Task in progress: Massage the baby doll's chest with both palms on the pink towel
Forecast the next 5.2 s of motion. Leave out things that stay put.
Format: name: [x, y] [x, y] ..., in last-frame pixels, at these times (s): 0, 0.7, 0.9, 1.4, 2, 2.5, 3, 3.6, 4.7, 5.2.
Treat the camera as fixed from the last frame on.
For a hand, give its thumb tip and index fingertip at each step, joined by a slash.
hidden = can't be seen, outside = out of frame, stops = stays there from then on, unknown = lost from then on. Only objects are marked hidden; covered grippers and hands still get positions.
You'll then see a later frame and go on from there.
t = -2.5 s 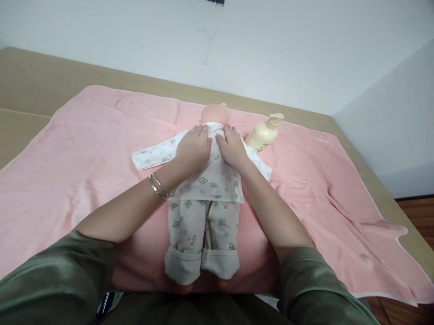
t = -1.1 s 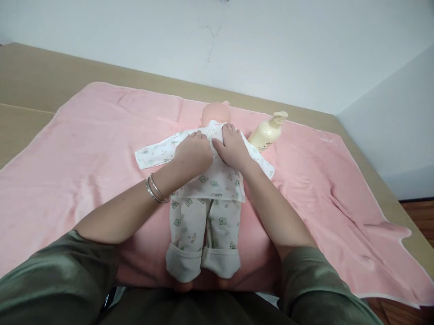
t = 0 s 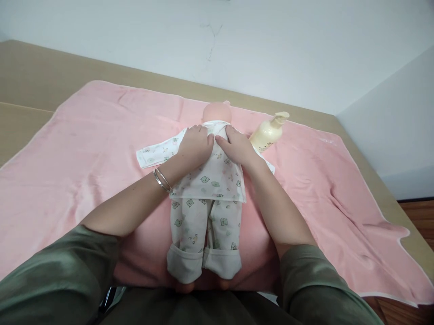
left hand: [209, 134]/[208, 136] [209, 133]/[206, 136] [212, 143]/[213, 139] [210, 137]/[207, 135] [206, 131]/[206, 138] [208, 131]/[205, 135] [211, 136]/[212, 141] [208, 141]/[211, 144] [205, 137]/[205, 145] [207, 133]/[206, 140]
right hand: [216, 134]/[220, 131] [216, 139]/[216, 135] [218, 135]/[221, 133] [218, 134]/[218, 134] [216, 139]/[216, 142] [215, 137]/[219, 129] [214, 141]/[220, 135] [218, 133]/[219, 130] [215, 140]/[219, 136] [216, 137]/[220, 128]

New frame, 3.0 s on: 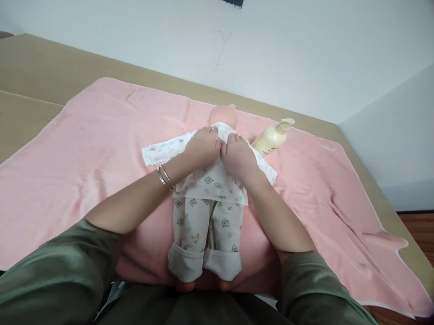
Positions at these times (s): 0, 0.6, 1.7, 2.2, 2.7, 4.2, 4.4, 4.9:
left hand: [217, 138]/[217, 143] [214, 142]/[217, 146] [211, 139]/[211, 147] [213, 134]/[212, 142] [216, 126]/[220, 117] [212, 111]/[215, 95] [234, 122]/[239, 114] [279, 69]/[289, 80]
right hand: [220, 143]/[225, 138] [225, 136]/[224, 132] [221, 142]/[225, 138] [222, 139]/[225, 130] [232, 128]/[228, 114] [221, 140]/[214, 124] [270, 113]/[267, 90] [293, 106]/[306, 86]

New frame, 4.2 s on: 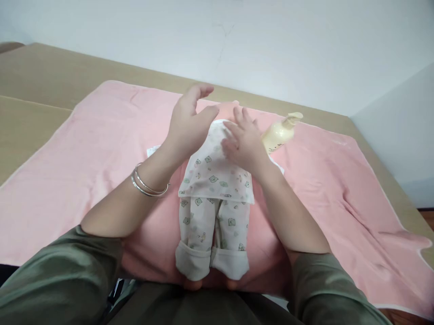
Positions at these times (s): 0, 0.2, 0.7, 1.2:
left hand: [216, 109]/[218, 92] [239, 119]/[244, 110] [285, 61]/[296, 72] [273, 97]/[277, 88]
right hand: [225, 139]/[218, 123] [277, 108]/[272, 84] [301, 99]/[314, 78] [274, 106]/[272, 102]

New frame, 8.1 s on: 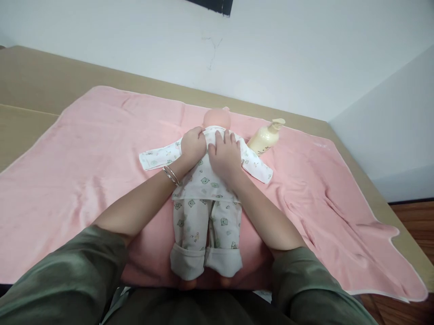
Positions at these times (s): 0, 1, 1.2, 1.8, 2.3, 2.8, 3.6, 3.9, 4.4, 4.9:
left hand: [201, 134]/[208, 134] [201, 134]/[207, 131] [212, 144]/[215, 133] [211, 137]/[209, 130] [205, 134]/[208, 133] [212, 142]/[211, 134] [210, 137]/[208, 134] [215, 146]/[213, 136] [212, 140]/[212, 141] [210, 135]/[210, 138]
right hand: [211, 146]/[214, 132] [210, 147]/[203, 137] [218, 139]/[218, 127] [215, 145]/[216, 131] [213, 150]/[218, 134] [218, 141]/[224, 129] [216, 139]/[219, 128] [220, 137]/[218, 129] [217, 141]/[217, 131] [215, 148]/[216, 136]

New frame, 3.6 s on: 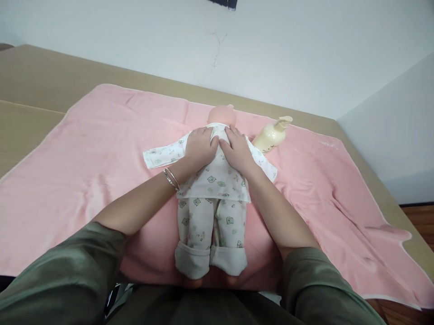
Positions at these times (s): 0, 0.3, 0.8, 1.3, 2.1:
left hand: [215, 136]/[213, 132] [220, 145]/[218, 134] [216, 138]/[216, 139] [214, 134]/[215, 136] [216, 136]/[215, 141]
right hand: [221, 138]/[223, 126] [225, 136]/[223, 127] [222, 139]/[221, 130] [219, 147]/[221, 134] [222, 144]/[227, 133]

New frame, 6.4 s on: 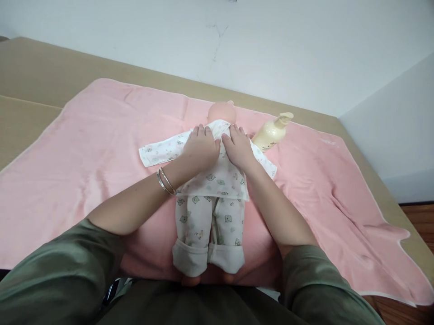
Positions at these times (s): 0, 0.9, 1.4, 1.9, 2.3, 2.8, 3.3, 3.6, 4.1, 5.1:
right hand: [223, 133]/[228, 124] [220, 138]/[226, 126] [223, 136]/[218, 124] [220, 138]/[217, 120] [220, 139]/[216, 122] [215, 139]/[215, 121] [216, 141]/[214, 130] [250, 119]/[245, 105] [269, 107]/[277, 90] [271, 105]/[268, 104]

